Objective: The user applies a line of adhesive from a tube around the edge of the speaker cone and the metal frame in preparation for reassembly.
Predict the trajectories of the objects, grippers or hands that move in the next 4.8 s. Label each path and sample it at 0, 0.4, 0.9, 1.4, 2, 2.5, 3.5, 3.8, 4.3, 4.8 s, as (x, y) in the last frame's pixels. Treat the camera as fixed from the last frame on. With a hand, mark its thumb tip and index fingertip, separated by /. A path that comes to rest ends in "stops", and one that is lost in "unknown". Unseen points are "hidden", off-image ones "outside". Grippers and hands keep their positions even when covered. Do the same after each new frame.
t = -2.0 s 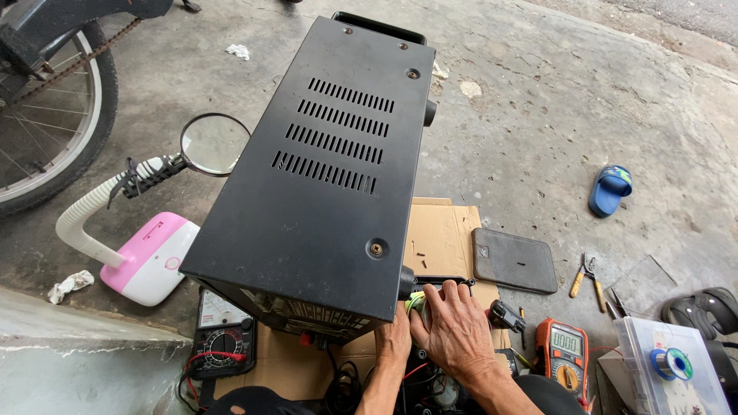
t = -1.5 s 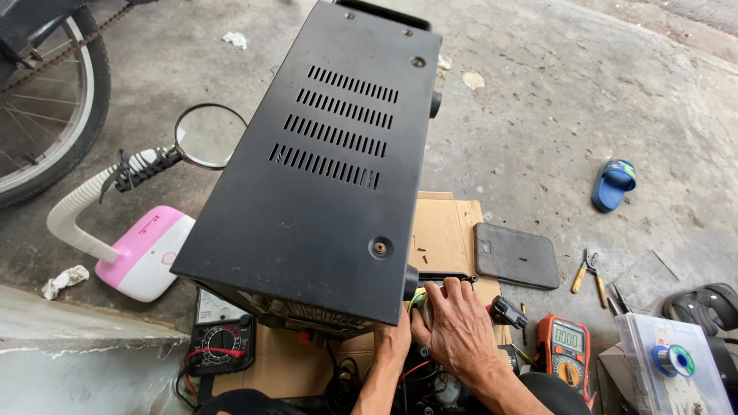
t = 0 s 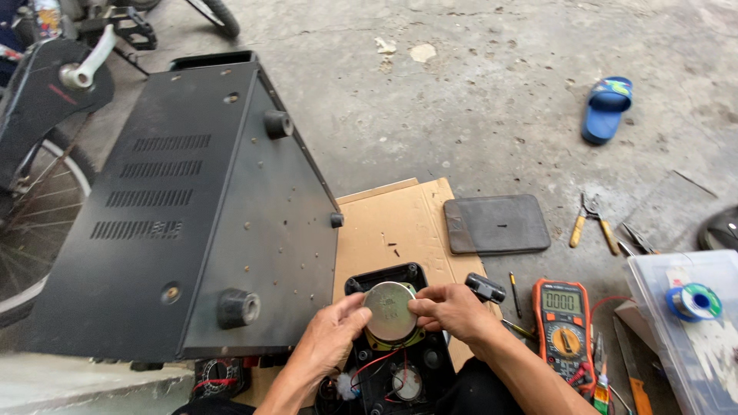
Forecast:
round metal speaker driver: (390, 314) (390, 315) (377, 307) (375, 303) (374, 306) (384, 313) (398, 315) (395, 313) (398, 307) (381, 308)
left hand: (369, 310)/(364, 292) (369, 317)/(369, 304) (363, 322)/(364, 290) (363, 302)/(371, 291) (363, 301)/(371, 292) (358, 336)/(358, 290) (410, 345)/(395, 277) (403, 343)/(388, 275) (406, 326)/(392, 270) (402, 325)/(379, 284)
right hand: (409, 303)/(412, 305) (410, 306)/(409, 304) (369, 319)/(384, 286) (369, 299)/(387, 277) (366, 299)/(383, 275) (439, 301)/(447, 271) (465, 280)/(460, 260) (496, 286)/(488, 262) (510, 308)/(511, 272) (489, 310)/(473, 285)

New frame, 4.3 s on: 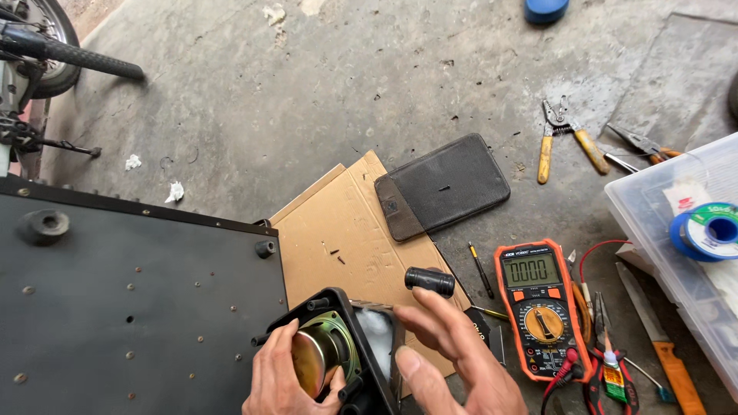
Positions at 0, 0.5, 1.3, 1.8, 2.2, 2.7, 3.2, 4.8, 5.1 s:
round metal speaker driver: (316, 359) (308, 359) (310, 364) (320, 362) (325, 358) (314, 359) (327, 355) hidden (353, 307)
black plastic speaker housing: (334, 375) (334, 375) (342, 389) (353, 385) (357, 383) (349, 384) (355, 381) (331, 328) (331, 328)
left hand: (338, 374)/(295, 319) (331, 374)/(309, 323) (261, 392)/(283, 365) (275, 388)/(286, 356) (279, 383)/(283, 352) (279, 380)/(275, 346) (290, 373)/(283, 338) unknown
right hand: (405, 358)/(414, 292) (402, 348)/(392, 307) (297, 373)/(361, 305) (297, 371)/(346, 334) (297, 369)/(356, 308) (284, 375)/(333, 340) (299, 359)/(349, 300) (299, 350)/(340, 285) (320, 329)/(358, 272)

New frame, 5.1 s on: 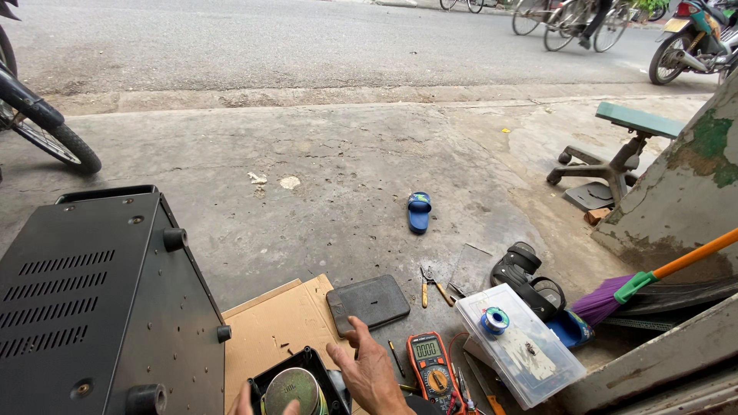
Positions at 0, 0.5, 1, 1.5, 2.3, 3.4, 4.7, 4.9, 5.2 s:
black plastic speaker housing: (294, 392) (294, 392) (294, 392) outside outside outside outside stops
left hand: (301, 409)/(253, 379) outside/(297, 362) (305, 413)/(284, 364) outside outside outside/(276, 382) outside/(292, 363) stops
right hand: (329, 346)/(349, 318) (349, 342)/(364, 316) (375, 344)/(390, 319) (355, 357)/(371, 326) (344, 384)/(356, 350) (363, 409)/outside outside/(343, 411) stops

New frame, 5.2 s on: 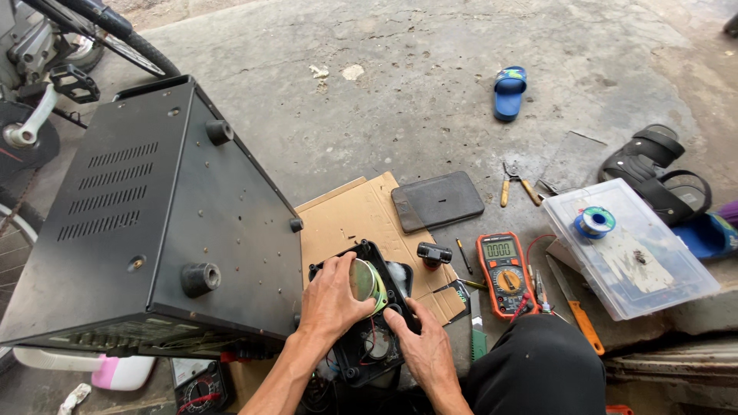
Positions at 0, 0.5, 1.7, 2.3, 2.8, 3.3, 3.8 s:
round metal speaker driver: (363, 284) (363, 286) (373, 264) (378, 272) (357, 290) (358, 289) (361, 285)
black plastic speaker housing: (366, 317) (364, 320) (373, 294) (381, 298) (365, 299) stops
left hand: (371, 302)/(352, 254) (369, 305)/(353, 256) (380, 280)/(356, 264) (377, 289)/(367, 268) (357, 315)/(349, 261) (368, 310)/(350, 254) (363, 313)/(342, 268)
right hand: (388, 313)/(403, 301) (382, 324)/(405, 300) (370, 344)/(389, 325) (383, 337)/(393, 320) (384, 322)/(392, 312) (522, 366)/(515, 354) (561, 343)/(560, 333)

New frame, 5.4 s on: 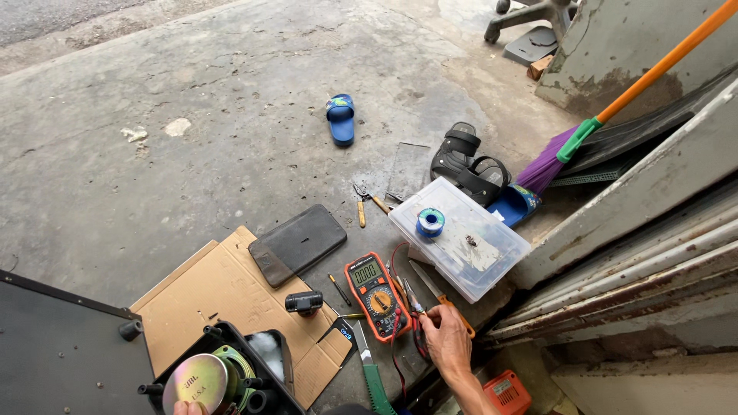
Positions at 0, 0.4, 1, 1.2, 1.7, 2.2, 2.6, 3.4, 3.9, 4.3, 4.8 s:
small green glue tube with nozzle: (423, 319) (422, 323) (376, 353) (375, 356) (336, 342) (321, 353) (365, 357) (373, 369) stops
red-handled long-nose pliers: (417, 314) (417, 314) (417, 314) (417, 314) (417, 314) (422, 320) (470, 365) (451, 392) (452, 384) stops
right hand: (422, 317)/(428, 320) (420, 321)/(421, 329) (376, 345)/(383, 361) (379, 349)/(381, 364) (456, 329)/(453, 334) (421, 322)/(428, 328) (459, 365)/(444, 362) (451, 394)/(450, 355) (459, 392)/(454, 348) (462, 390)/(457, 347) (454, 390)/(455, 376)

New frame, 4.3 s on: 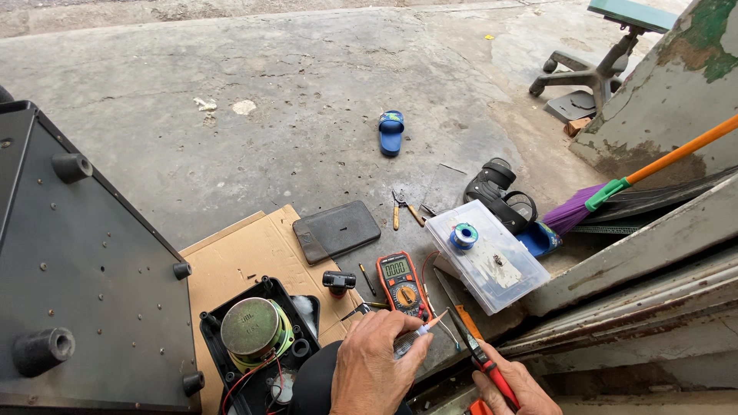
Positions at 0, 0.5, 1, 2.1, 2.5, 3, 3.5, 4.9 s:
small green glue tube with nozzle: (414, 334) (417, 332) (424, 333) (428, 328) stops
red-handled long-nose pliers: (482, 360) (480, 367) (480, 371) (492, 369) (485, 365) (476, 374) (479, 377) (477, 394)
left hand: (427, 338)/(420, 329) (439, 330)/(437, 323) (441, 328)/(435, 336) (440, 324)/(439, 333) (438, 319)/(440, 332) (446, 321)/(438, 325) (441, 319)/(444, 328) (443, 322)/(443, 335)
right hand: (479, 378)/(481, 341) (470, 379)/(470, 369) (459, 373)/(460, 377) (461, 362)/(461, 369) (459, 358)/(465, 360) (459, 359)/(460, 361) stops

